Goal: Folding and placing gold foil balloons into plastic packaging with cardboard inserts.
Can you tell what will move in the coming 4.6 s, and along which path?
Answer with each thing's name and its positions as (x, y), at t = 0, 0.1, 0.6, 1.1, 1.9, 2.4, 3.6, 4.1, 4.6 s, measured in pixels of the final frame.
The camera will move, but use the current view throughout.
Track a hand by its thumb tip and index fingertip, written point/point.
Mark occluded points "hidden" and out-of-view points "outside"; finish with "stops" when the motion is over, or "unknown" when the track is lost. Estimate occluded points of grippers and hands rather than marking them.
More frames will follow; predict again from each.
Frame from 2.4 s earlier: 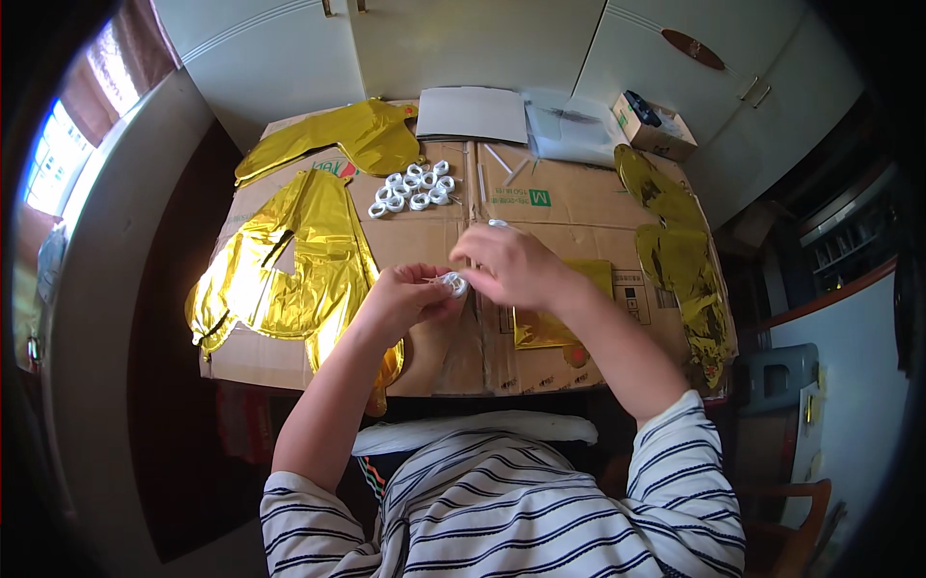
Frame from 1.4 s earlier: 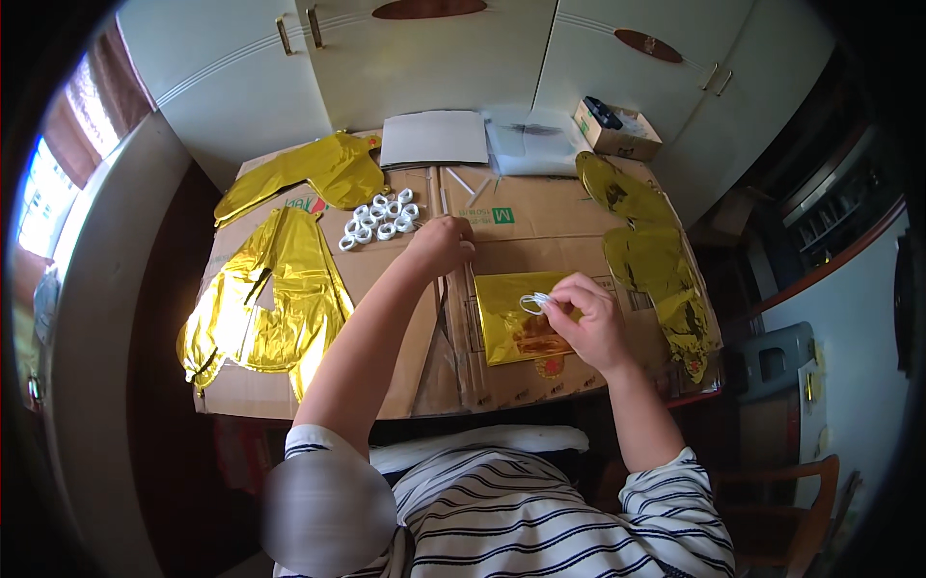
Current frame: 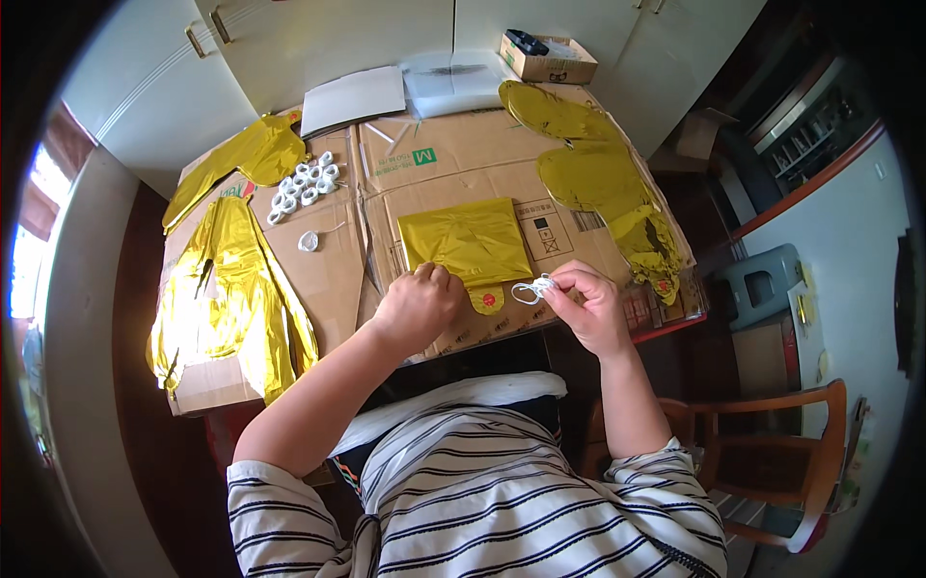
folded gold foil balloon: (464, 246) (464, 246) (460, 230) (460, 227) (465, 237) (469, 239) (460, 227) stops
small white ribbon bundle: (534, 289) (533, 289) (506, 276) hidden hidden hidden hidden hidden hidden
left hand: (438, 301)/(440, 291) (438, 300)/(438, 291) (431, 256)/(427, 250) (433, 255)/(427, 249) (441, 266)/(436, 261) (444, 269)/(439, 261) (440, 263)/(436, 254) stops
right hand: (546, 290)/(549, 290) (546, 292)/(548, 291) (517, 285)/(522, 279) (493, 279)/(490, 255) (506, 322)/(501, 291) (507, 304)/(507, 299) (493, 257)/(506, 244) (480, 274)/(486, 263) (480, 282)/(475, 256)

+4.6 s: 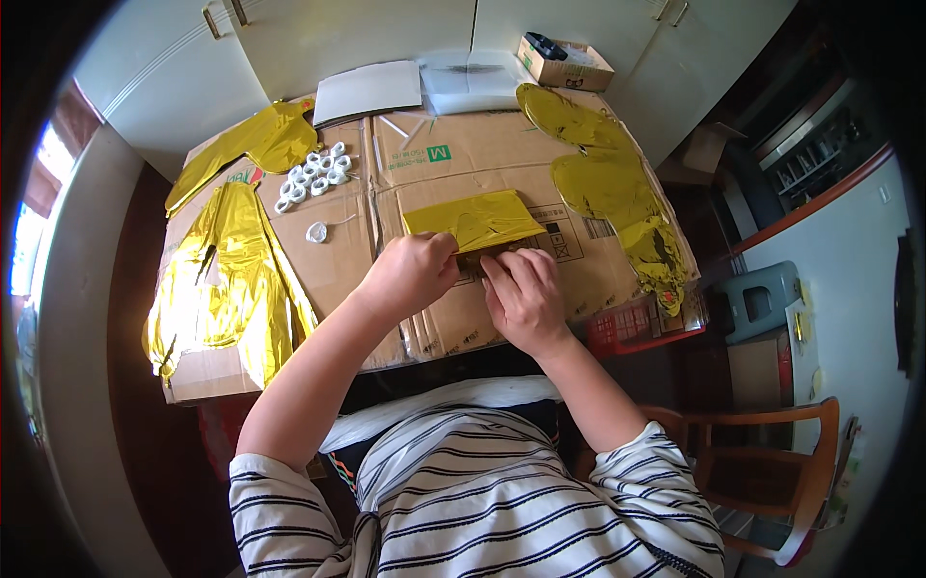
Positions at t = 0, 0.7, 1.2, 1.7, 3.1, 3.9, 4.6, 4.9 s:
right hand: (490, 284)/(487, 258) (474, 286)/(471, 254) (501, 267)/(514, 236) (497, 260)/(501, 252) (484, 237)/(495, 217) (472, 274)/(465, 253) (454, 288)/(456, 248) (456, 288)/(457, 250)

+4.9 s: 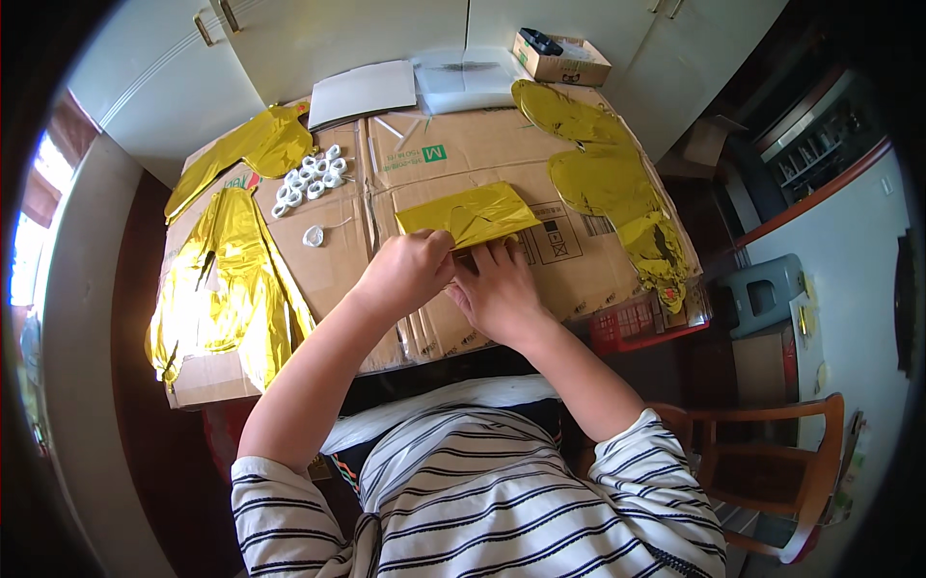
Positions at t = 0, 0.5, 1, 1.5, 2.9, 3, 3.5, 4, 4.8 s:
folded gold foil balloon: (466, 217) (470, 234) (468, 239) (465, 255) stops
left hand: (445, 259)/(442, 252) (463, 293)/(455, 278) (477, 246)/(449, 193) (473, 274)/(442, 211) (394, 217)/(395, 192) (391, 224)/(398, 197) (401, 237)/(408, 217) (407, 228)/(410, 230) (389, 223)/(381, 202)
right hand: (454, 288)/(454, 251) (538, 257)/(541, 257) (478, 234)/(485, 193) (475, 240)/(486, 194) (491, 231)/(488, 201) (489, 231)/(487, 203) (490, 231)/(486, 203) (488, 234)/(486, 206) (499, 242)/(496, 211)

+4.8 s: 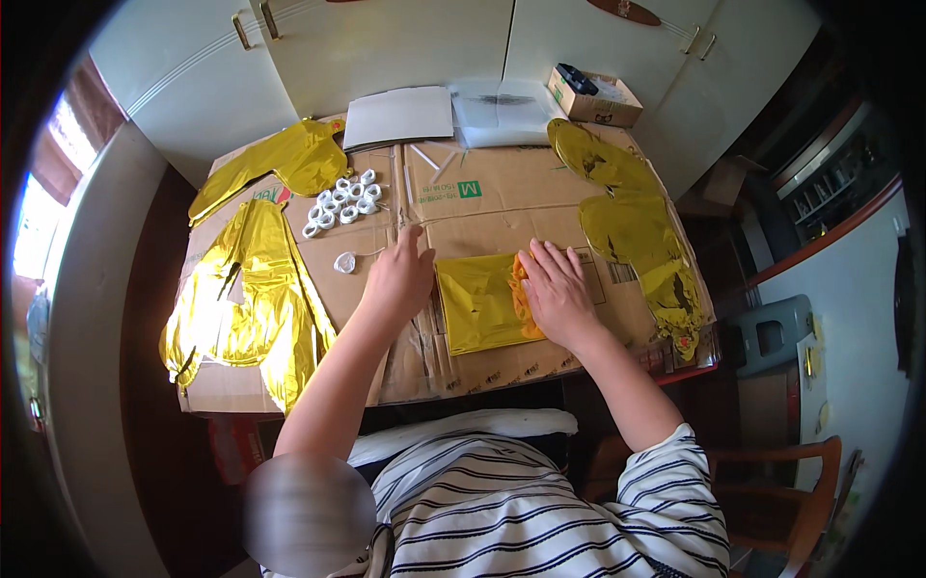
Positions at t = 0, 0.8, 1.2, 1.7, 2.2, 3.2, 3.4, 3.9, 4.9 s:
printed cardboard insert: (398, 116) (398, 116) (398, 116) (398, 116) (398, 116) (398, 116) (398, 116) (399, 112) (403, 164)
left hand: (422, 256)/(415, 233) (490, 314)/(467, 263) (487, 316)/(468, 264) (492, 324)/(474, 267) (496, 323)/(468, 264) (489, 302)/(463, 248) (469, 286)/(448, 242) (424, 297)/(429, 282) (319, 235)/(314, 207)
right hand: (527, 283)/(526, 252) (527, 284)/(527, 250) (547, 283)/(550, 236) (537, 311)/(538, 262) (499, 308)/(514, 254) (502, 301)/(518, 245) (530, 277)/(532, 235) (431, 139)/(435, 126) (489, 169)/(489, 167)

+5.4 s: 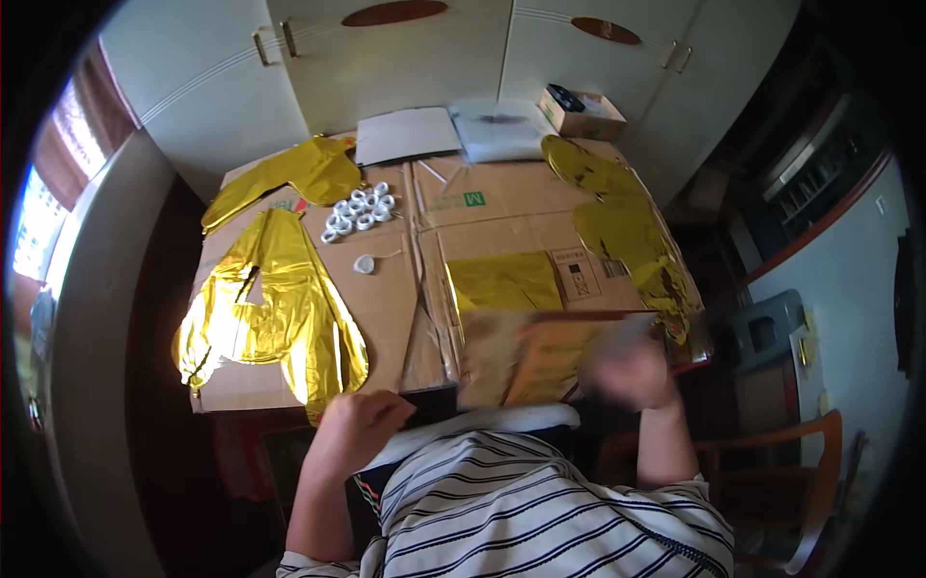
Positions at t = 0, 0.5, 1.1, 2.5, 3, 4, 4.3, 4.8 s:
folded gold foil balloon: (505, 289) (505, 289) (508, 293) (521, 316) stops
printed cardboard insert: (550, 361) (608, 378) (582, 368) (529, 327) (521, 323) stops
left hand: (409, 409)/(400, 410) (476, 278)/(461, 251) (462, 286)/(460, 279) (484, 299)/(484, 263) (502, 336)/(489, 289) (491, 361)/(452, 301) (504, 340)/(477, 278) (500, 347)/(473, 292)
right hand: (607, 363)/(600, 368) (649, 399)/(644, 386) (621, 399)/(615, 383) (566, 328)/(575, 309) (535, 309)/(539, 268) (485, 320)/(470, 291) (488, 308)/(473, 284) (545, 307)/(537, 274)

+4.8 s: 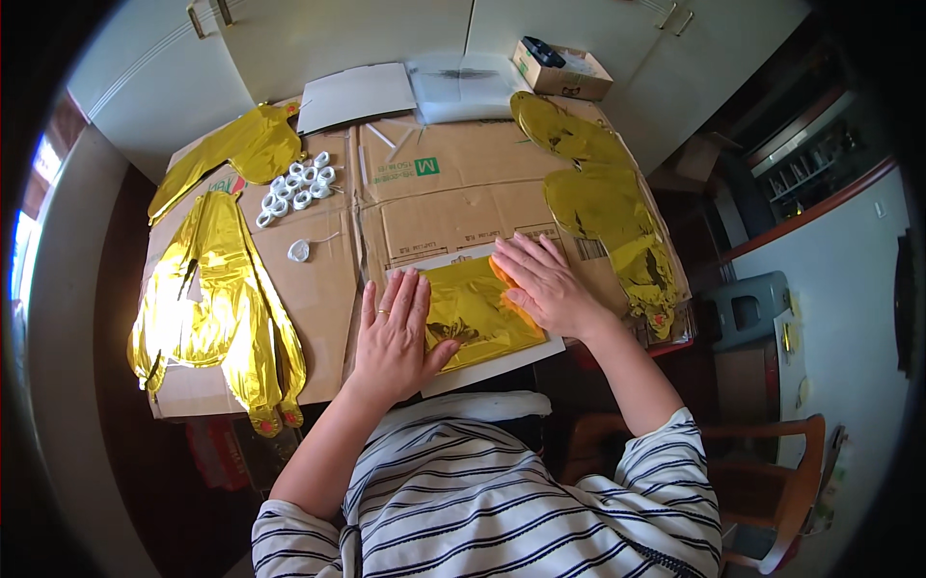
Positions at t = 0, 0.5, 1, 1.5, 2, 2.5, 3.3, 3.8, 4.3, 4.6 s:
right hand: (508, 294)/(499, 255) (536, 277)/(532, 257) (528, 283)/(522, 262) (536, 334)/(535, 305) (493, 313)/(498, 256) (496, 313)/(502, 251) (529, 339)/(513, 257) (530, 342)/(515, 249) unknown

